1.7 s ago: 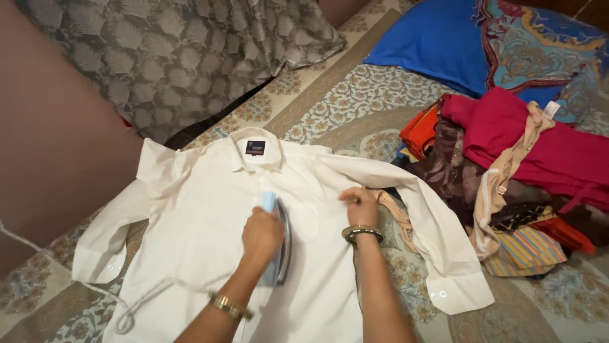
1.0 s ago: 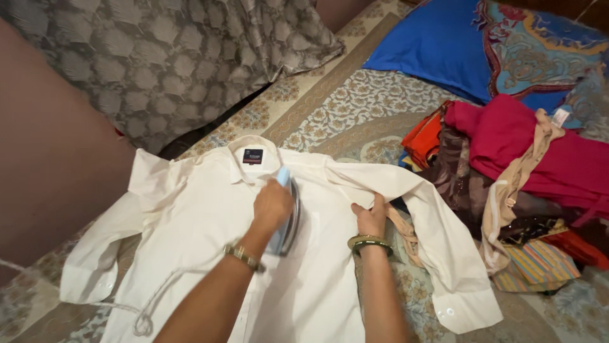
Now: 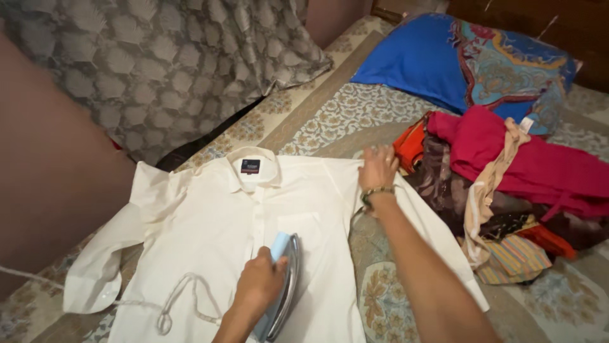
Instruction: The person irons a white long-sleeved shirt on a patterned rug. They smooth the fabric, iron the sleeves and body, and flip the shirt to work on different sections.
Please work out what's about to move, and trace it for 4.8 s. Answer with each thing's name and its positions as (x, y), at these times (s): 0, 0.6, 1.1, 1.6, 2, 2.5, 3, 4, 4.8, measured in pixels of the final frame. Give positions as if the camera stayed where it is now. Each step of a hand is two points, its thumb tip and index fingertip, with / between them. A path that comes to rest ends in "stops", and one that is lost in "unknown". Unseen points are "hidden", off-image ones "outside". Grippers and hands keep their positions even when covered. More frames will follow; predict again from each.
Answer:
light blue clothes iron: (279, 286) (336, 238) (324, 262) (313, 189) (309, 193) (277, 211) (265, 268) (276, 224) (307, 186)
left hand: (286, 260)/(271, 264) (345, 215)/(333, 213) (329, 238)/(318, 240) (316, 176)/(311, 174) (309, 175)/(305, 176) (273, 190)/(266, 189) (262, 238)/(253, 240) (277, 198)/(268, 199) (308, 164)/(302, 164)
right hand: (362, 168)/(366, 152) (352, 226)/(363, 225) (352, 227)/(354, 229) (355, 229)/(355, 231) (356, 229)/(357, 232) (354, 229)/(356, 233) (341, 229)/(350, 238) (340, 226)/(349, 235) (346, 225)/(353, 230)

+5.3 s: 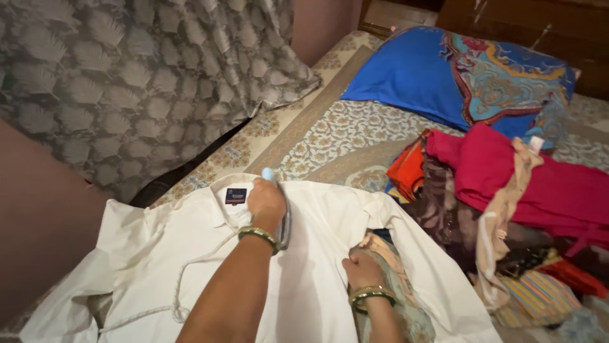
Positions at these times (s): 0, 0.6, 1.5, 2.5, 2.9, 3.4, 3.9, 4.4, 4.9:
light blue clothes iron: (275, 209) outside outside outside stops
white long-sleeved shirt: (228, 272) (228, 272) (228, 272) (228, 272) (228, 272) (238, 288) (219, 301) outside outside
left hand: (272, 186)/(264, 187) (209, 308)/(195, 308) outside outside outside (167, 214)/(160, 200) (150, 231)/(156, 217) unknown
right hand: (345, 261)/(351, 267) (342, 262)/(348, 260) outside outside (303, 301)/(315, 279) (304, 291)/(312, 273) (318, 273)/(329, 243) (324, 279)/(323, 239) unknown

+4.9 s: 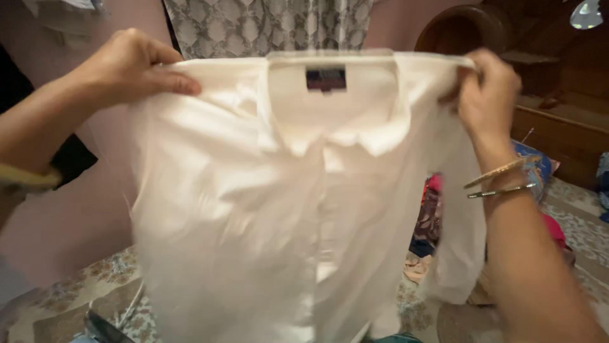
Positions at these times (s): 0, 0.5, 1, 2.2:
white long-sleeved shirt: (309, 195) (329, 143) (329, 124) (304, 268)
left hand: (192, 93)/(183, 76) (214, 14)/(207, 8) (214, 62)/(212, 57) outside
right hand: (465, 73)/(454, 76) outside (500, 99)/(498, 98) (398, 340)/(401, 338)

